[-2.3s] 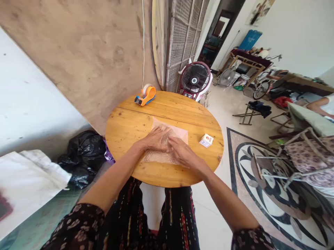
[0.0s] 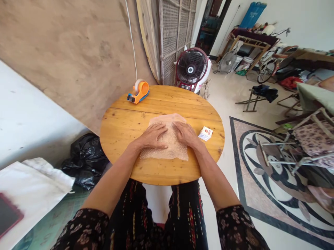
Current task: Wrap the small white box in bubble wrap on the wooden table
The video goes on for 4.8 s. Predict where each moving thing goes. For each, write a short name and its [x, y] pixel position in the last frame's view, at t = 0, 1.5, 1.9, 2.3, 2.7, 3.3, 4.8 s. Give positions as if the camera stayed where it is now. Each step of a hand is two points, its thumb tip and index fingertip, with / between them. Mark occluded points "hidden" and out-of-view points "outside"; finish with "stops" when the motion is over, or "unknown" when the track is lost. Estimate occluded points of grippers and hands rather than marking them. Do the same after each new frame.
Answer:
small white box: [206, 133] [206, 133] [206, 133] [206, 133] [206, 133] [203, 136] [167, 135]
right hand: [179, 133]/[173, 123] [178, 137]/[175, 127] [179, 138]/[175, 127] [178, 135]/[176, 127] [182, 130]/[178, 126] [199, 138]/[199, 124] [167, 142]/[162, 127]

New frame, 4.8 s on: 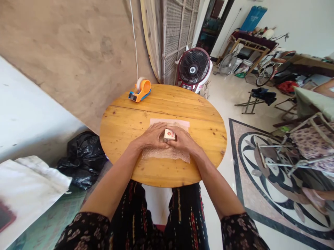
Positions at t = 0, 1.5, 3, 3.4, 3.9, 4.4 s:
pink bubble wrap sheet: [167, 144] [167, 143] [167, 132] stops
left hand: [167, 147]/[169, 127] [166, 141]/[170, 125] [169, 139]/[172, 126] [164, 127]/[167, 116] [166, 135]/[167, 119] [164, 130]/[167, 119]
right hand: [169, 142]/[165, 127] [173, 142]/[169, 126] [173, 142]/[171, 146] [174, 133]/[171, 133] [175, 130]/[175, 132] [174, 130]/[175, 132]

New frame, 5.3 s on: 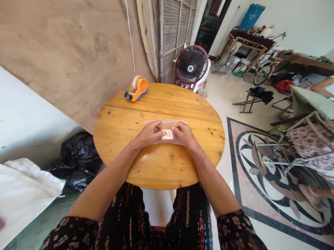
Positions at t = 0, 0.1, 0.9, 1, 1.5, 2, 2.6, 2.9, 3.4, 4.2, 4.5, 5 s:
left hand: [165, 132]/[167, 123] [165, 132]/[167, 123] [165, 132]/[166, 121] [165, 131]/[166, 120] [163, 133]/[165, 123] [154, 138]/[142, 127] [157, 137]/[149, 138] [164, 133]/[158, 137] [163, 134]/[162, 134] [171, 134]/[168, 135] [171, 137]/[171, 137] [167, 138]/[169, 137]
right hand: [173, 128]/[175, 132] [173, 128]/[175, 132] [170, 133]/[165, 133] [168, 134]/[164, 134] [169, 135]/[165, 136] [168, 135]/[166, 136] [167, 135]/[166, 135] [168, 135]/[166, 135] [168, 135]/[167, 135] [169, 136]/[167, 134] [171, 136]/[167, 134] [170, 136]/[168, 129]

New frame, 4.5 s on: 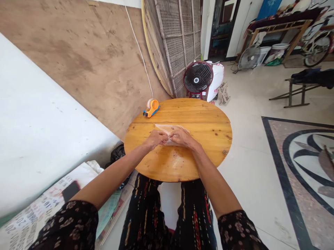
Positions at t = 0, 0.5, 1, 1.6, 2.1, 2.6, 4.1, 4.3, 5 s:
pink bubble wrap sheet: [168, 132] [169, 132] [170, 133] [172, 135] [174, 135] [174, 136] [174, 135] [175, 134] [173, 131]
right hand: [171, 139]/[169, 137] [170, 139]/[170, 134] [170, 138]/[169, 132] [176, 135]/[174, 134] [179, 136]/[182, 137] [180, 137]/[184, 138] [174, 131]/[181, 132] [176, 126]/[180, 126] [177, 129]/[181, 130]

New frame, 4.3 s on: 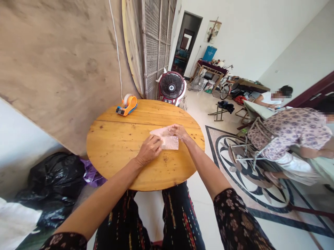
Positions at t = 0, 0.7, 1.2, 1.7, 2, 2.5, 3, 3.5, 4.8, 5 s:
right hand: [168, 129]/[171, 129] [169, 132]/[172, 133] [169, 141]/[166, 136] [169, 136]/[169, 139] [170, 133]/[172, 135] [170, 136]/[172, 137] [172, 137]/[172, 137] [171, 140]/[173, 140] [170, 140]/[173, 144] [169, 139]/[173, 143]

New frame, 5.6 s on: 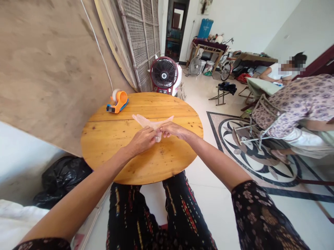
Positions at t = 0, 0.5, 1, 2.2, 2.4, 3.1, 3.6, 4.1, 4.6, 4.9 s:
pink bubble wrap sheet: [156, 128] [155, 129] [155, 128] [156, 124] [155, 124] [154, 123] [157, 132] stops
left hand: [152, 137]/[157, 136] [153, 137]/[157, 137] [152, 137]/[156, 138] [152, 138]/[154, 131] [154, 138]/[155, 134] [154, 135]/[154, 140] [153, 137]/[152, 141] [154, 138]/[154, 142] [154, 138]/[156, 133] [154, 138]/[156, 135]
right hand: [161, 132]/[158, 134] [159, 138]/[156, 133] [159, 135]/[156, 134] [165, 128]/[157, 126] [163, 128]/[160, 130] [158, 131]/[154, 130] unknown

